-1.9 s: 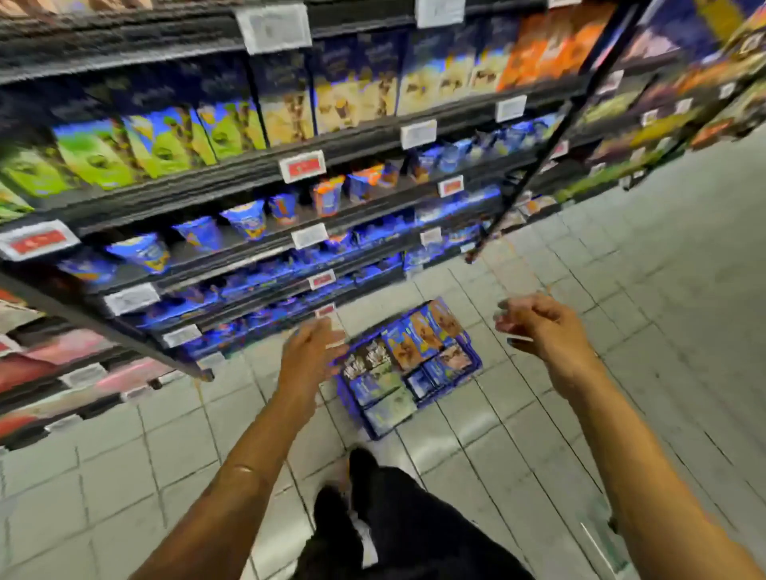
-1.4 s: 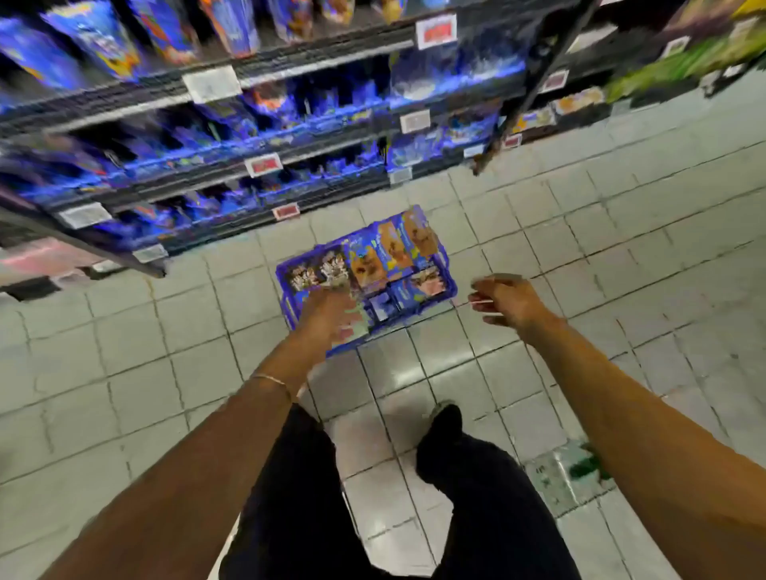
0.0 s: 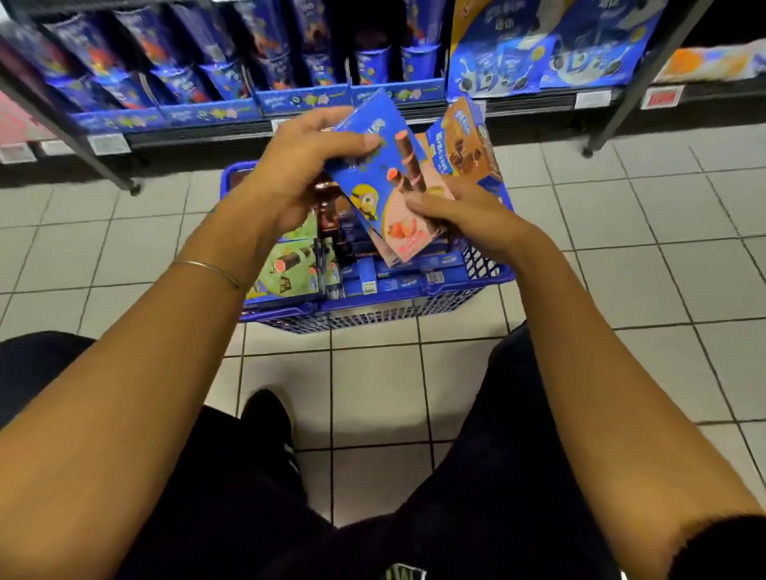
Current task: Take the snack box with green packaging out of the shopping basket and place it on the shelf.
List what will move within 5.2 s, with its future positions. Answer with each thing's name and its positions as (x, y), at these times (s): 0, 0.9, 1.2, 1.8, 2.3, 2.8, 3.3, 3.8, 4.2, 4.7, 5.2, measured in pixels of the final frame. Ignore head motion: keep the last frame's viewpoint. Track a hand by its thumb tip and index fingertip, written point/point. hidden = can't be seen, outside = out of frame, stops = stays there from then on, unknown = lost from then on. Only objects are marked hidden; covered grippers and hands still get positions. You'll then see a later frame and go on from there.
pink and blue wafer stick box: hidden hidden hidden hidden hidden hidden (385, 241) (393, 112) outside hidden hidden
pink and blue wafer roll box: hidden hidden (381, 203) (347, 191) (265, 172) (293, 215) (290, 207) (257, 172) outside hidden hidden
pink and blue wafer stick box: (389, 177) (280, 251) (295, 242) (307, 232) (313, 243) (338, 269) (333, 262) (308, 226) (107, 58) hidden hidden
pink and blue wafer roll box: (381, 245) (315, 318) (317, 309) (331, 290) (324, 260) (346, 285) (341, 280) (316, 245) outside hidden hidden
left hand: (376, 136)/(367, 124) (283, 242)/(297, 255) (273, 220)/(303, 242) (291, 188)/(310, 207) (283, 182)/(304, 176) (303, 218)/(325, 211) (297, 208)/(319, 205) (270, 173)/(287, 179) outside unknown
right hand: (406, 201)/(401, 197) (353, 266)/(376, 272) (408, 228)/(415, 208) (366, 227)/(376, 223) (392, 176)/(404, 208) (420, 281)/(410, 258) (377, 266)/(389, 237) (445, 103)/(446, 111) outside unknown

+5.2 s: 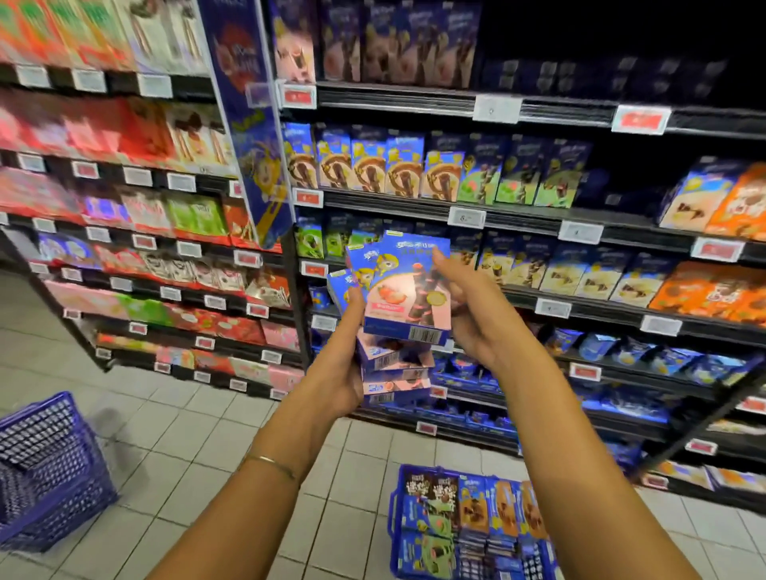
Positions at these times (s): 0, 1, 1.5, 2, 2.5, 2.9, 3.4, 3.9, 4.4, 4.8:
pink and blue wafer stick box: (407, 287) (383, 79) (390, 42) (381, 38) (363, 16) stops
pink and blue wafer stick box: (357, 281) (327, 114) (325, 81) (320, 68) (312, 69) (376, 33) (420, 40) (412, 40) (375, 7) (375, 7)
pink and blue wafer roll box: (347, 305) (317, 141) (309, 114) (301, 102) (291, 98) (311, 79) (300, 7) (309, 11) (319, 13) (336, 17)
pink and blue wafer stick box: (393, 365) (343, 181) (336, 150) (334, 139) (325, 139) (351, 104) (347, 31) (354, 34) (362, 16) (354, 97)
pink and blue wafer roll box: (395, 387) (346, 197) (337, 165) (333, 152) (323, 151) hidden hidden hidden hidden hidden
left hand: (367, 291)/(408, 313) (302, 126)/(341, 145) (302, 94)/(340, 116) (304, 82)/(337, 97) (295, 80)/(328, 95) (315, 88)/(329, 100) (308, 24)/(322, 28) (316, 23)/(326, 32) (322, 13)/(334, 37) (317, 15)/(341, 54)
right hand: (425, 257)/(416, 278) (387, 81)/(388, 88) (396, 60)/(404, 59) (394, 59)/(402, 66) (335, 46)/(342, 76) (394, 51)/(386, 56) (434, 63)/(437, 65) (427, 63)/(431, 69) (352, 26)/(364, 25) (368, 31)/(372, 39)

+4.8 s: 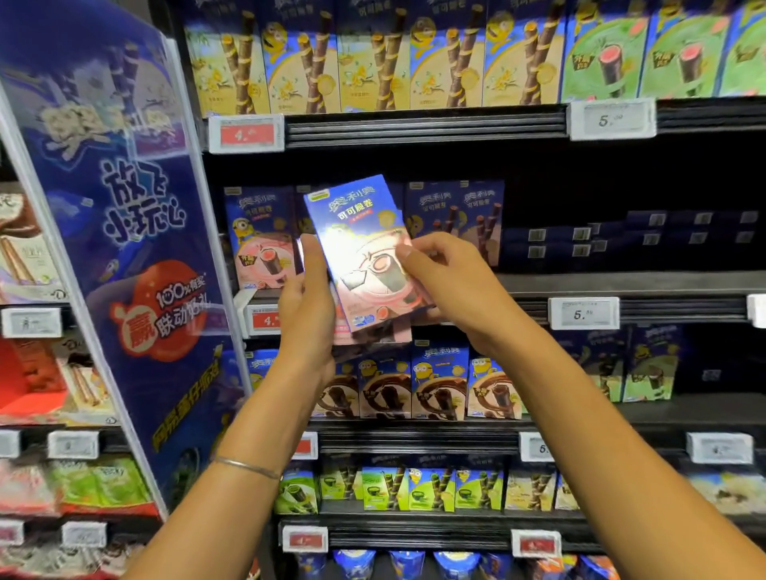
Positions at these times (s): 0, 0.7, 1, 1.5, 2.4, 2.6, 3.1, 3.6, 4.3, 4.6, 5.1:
pink and blue wafer roll box: (366, 251) (501, 227) (496, 226) (482, 224) (470, 227) (468, 223) (474, 224) stops
pink and blue wafer stick box: (377, 329) (347, 263) (355, 259) (343, 258) (339, 272) (336, 276) (324, 281) (311, 293) (347, 224) (329, 235) (321, 244)
pink and blue wafer roll box: hidden (292, 246) (300, 243) (291, 241) (290, 255) (289, 255) (283, 260) (270, 277) (279, 340) (273, 341) (290, 311)
left hand: (315, 232)/(343, 263) (329, 241)/(323, 247) (335, 236)/(331, 245) (324, 234)/(316, 243) (323, 248)/(315, 256) (320, 250)/(312, 256) (314, 254)/(300, 258) (300, 269)/(293, 276) (254, 320)/(258, 322) (250, 319)/(256, 321) (271, 291)/(277, 294)
right hand: (401, 245)/(400, 249) (522, 242)/(522, 232) (522, 244)/(528, 243) (486, 224)/(504, 228) (428, 215)/(448, 177) (421, 213)/(442, 166) (373, 225)/(380, 216) (387, 204)/(377, 227) (379, 192)/(387, 205) (359, 236)/(373, 238) (356, 226)/(359, 238)

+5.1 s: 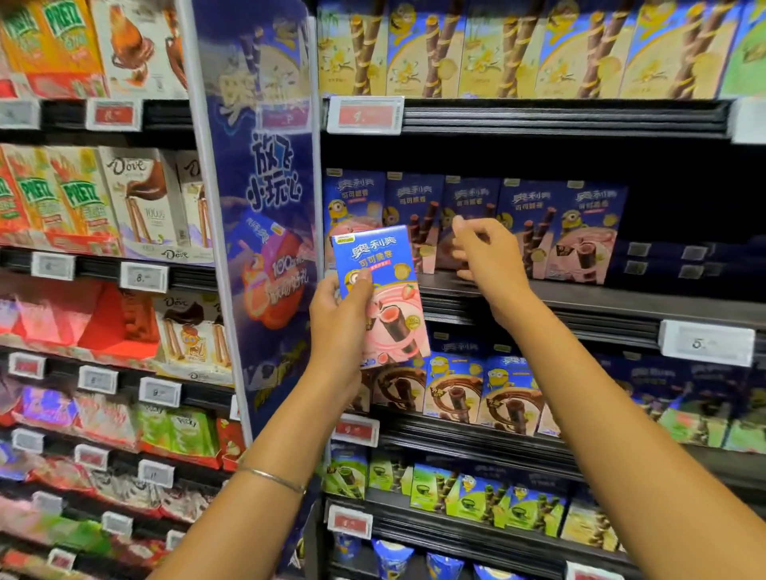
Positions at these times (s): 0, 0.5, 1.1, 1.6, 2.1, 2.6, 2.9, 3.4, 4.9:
pink and blue wafer roll box: (381, 297) (490, 227) (474, 228) stops
left hand: (365, 274)/(369, 278) (455, 190)/(432, 173) (461, 204)/(448, 174) (445, 212)/(450, 158) (446, 216)/(449, 164) (482, 205)/(447, 186) (498, 327)/(487, 305) outside outside
right hand: (456, 218)/(454, 231) (509, 234)/(518, 218) (487, 250)/(508, 247) (563, 233)/(593, 229) (576, 240)/(583, 240) (588, 245)/(628, 235) (655, 325)/(644, 314) outside outside

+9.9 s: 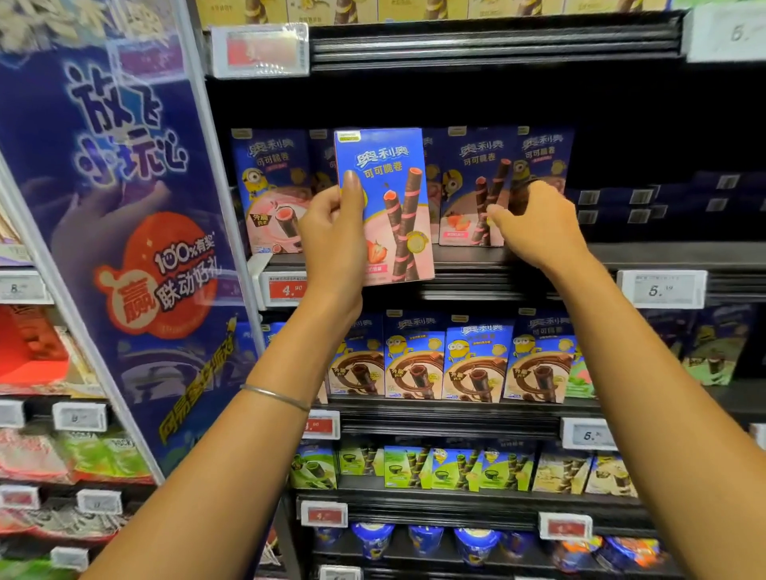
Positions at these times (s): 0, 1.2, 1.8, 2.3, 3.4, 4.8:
pink and blue wafer stick box: (384, 206) (551, 187) (539, 187) (539, 186) (541, 185) hidden
left hand: (348, 178)/(369, 209) (468, 200)/(474, 136) (469, 214)/(484, 117) (462, 210)/(463, 107) (458, 168)/(412, 128) outside
right hand: (492, 203)/(513, 204) (556, 211)/(571, 194) (533, 207)/(548, 199) (523, 225)/(534, 211) (553, 210)/(580, 190) outside

